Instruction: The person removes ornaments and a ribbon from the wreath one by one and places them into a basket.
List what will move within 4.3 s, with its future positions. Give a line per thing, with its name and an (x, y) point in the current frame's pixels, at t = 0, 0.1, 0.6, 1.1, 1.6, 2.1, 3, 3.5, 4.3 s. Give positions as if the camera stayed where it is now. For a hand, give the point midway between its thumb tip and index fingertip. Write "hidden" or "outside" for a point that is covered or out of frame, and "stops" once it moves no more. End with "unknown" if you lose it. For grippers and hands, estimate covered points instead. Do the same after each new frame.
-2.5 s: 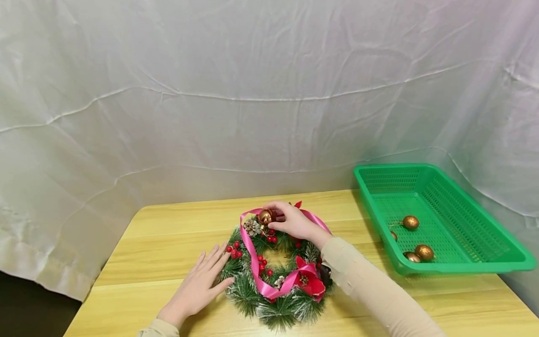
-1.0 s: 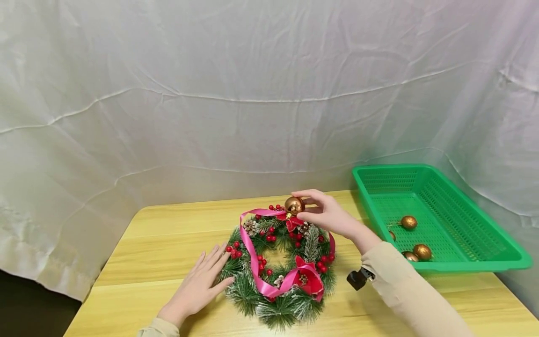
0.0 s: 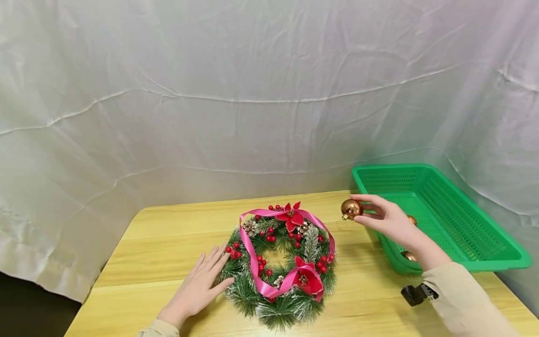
large shiny bronze ball ornament: (350, 209) (356, 208) (379, 210) (405, 215) (423, 221) (435, 222) (423, 227) stops
right hand: (355, 206) (361, 205) (384, 209) (410, 213) (428, 217) (435, 218) (438, 221) (421, 214) (325, 236)

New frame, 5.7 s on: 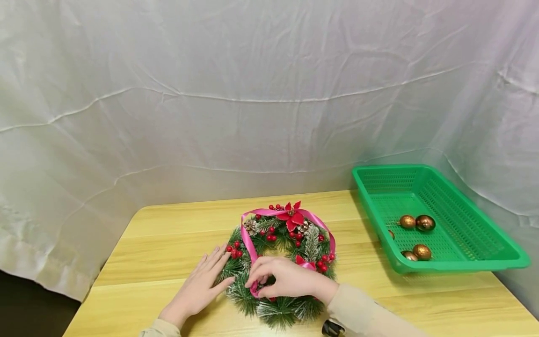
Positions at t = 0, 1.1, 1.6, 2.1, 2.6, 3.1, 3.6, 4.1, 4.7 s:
pink satin ribbon: (257, 287) (255, 261) (280, 222) (298, 219) (300, 225) (301, 220) (296, 211) (301, 200) (321, 197)
right hand: (253, 292) (255, 266) (276, 213) (304, 205) (307, 214) (307, 210) (303, 199) (307, 188) (334, 182)

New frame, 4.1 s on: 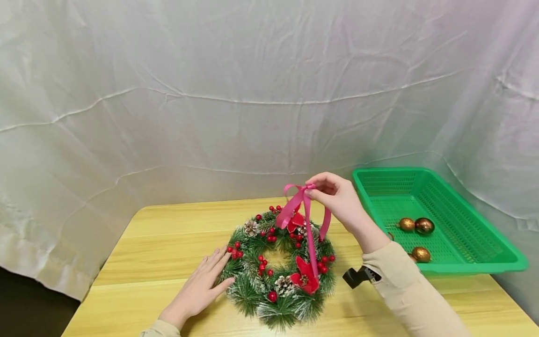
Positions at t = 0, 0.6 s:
pink satin ribbon: (302, 201) (322, 198)
right hand: (308, 189) (335, 183)

